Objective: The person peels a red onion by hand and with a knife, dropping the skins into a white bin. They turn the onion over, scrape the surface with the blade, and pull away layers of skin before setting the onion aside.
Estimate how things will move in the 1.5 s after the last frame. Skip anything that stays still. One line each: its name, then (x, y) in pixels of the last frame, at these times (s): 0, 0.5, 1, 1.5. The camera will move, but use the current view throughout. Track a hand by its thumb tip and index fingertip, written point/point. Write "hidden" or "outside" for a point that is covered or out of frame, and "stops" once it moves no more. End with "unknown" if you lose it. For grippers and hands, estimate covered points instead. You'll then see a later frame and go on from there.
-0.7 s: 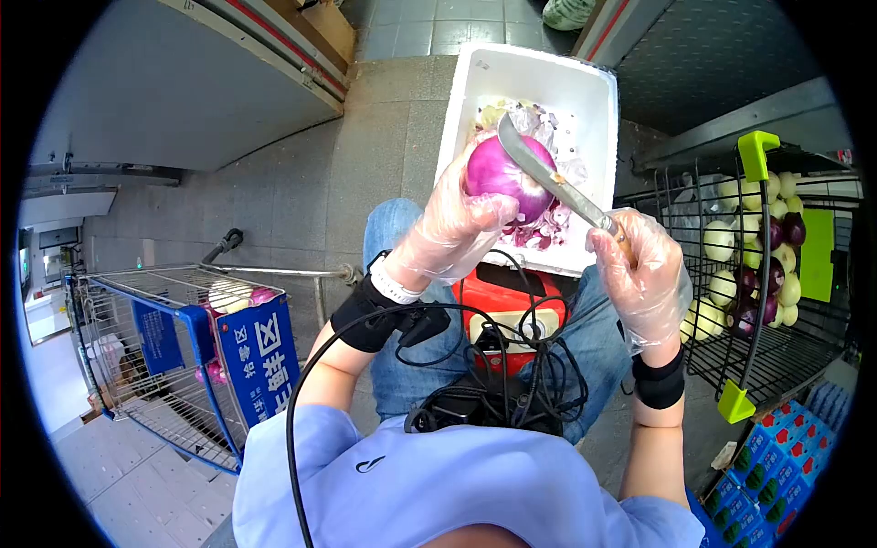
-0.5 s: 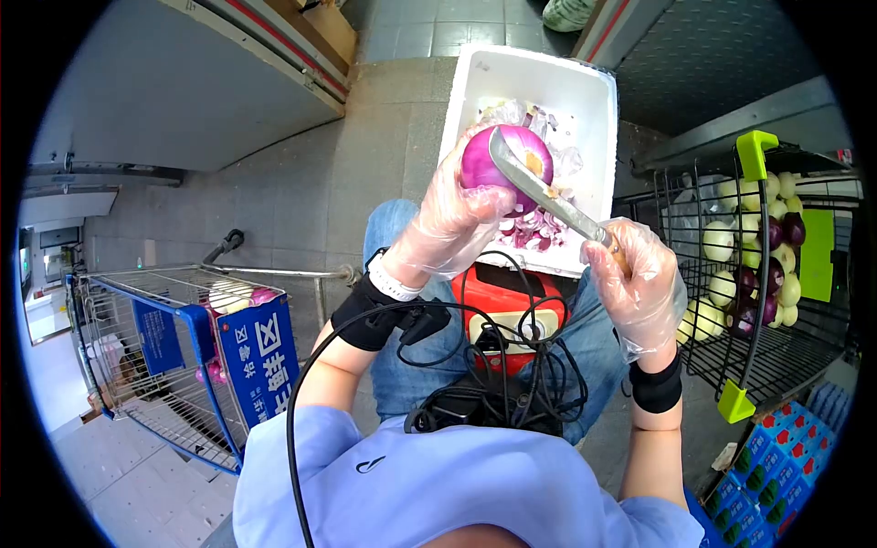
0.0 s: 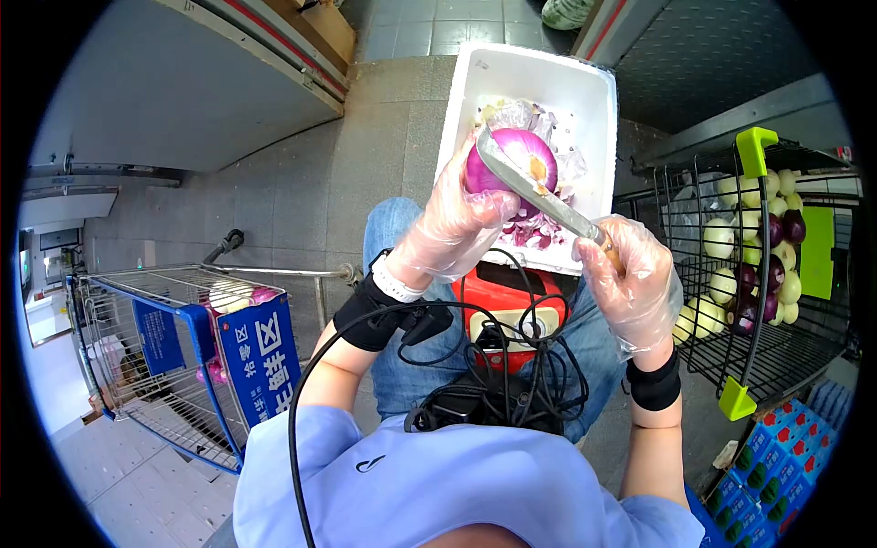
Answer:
peeled red onion: (511, 173) (522, 187) (509, 185) (502, 174)
curved knife with wooden handle: (551, 205) (591, 147) (660, 107) (674, 128)
left hand: (520, 205)/(518, 132) (525, 218)/(535, 141) (509, 232)/(522, 132) (517, 177)/(522, 136)
right hand: (580, 247)/(594, 239) (611, 201)/(616, 204) (606, 192)/(623, 173) (613, 205)/(623, 189)

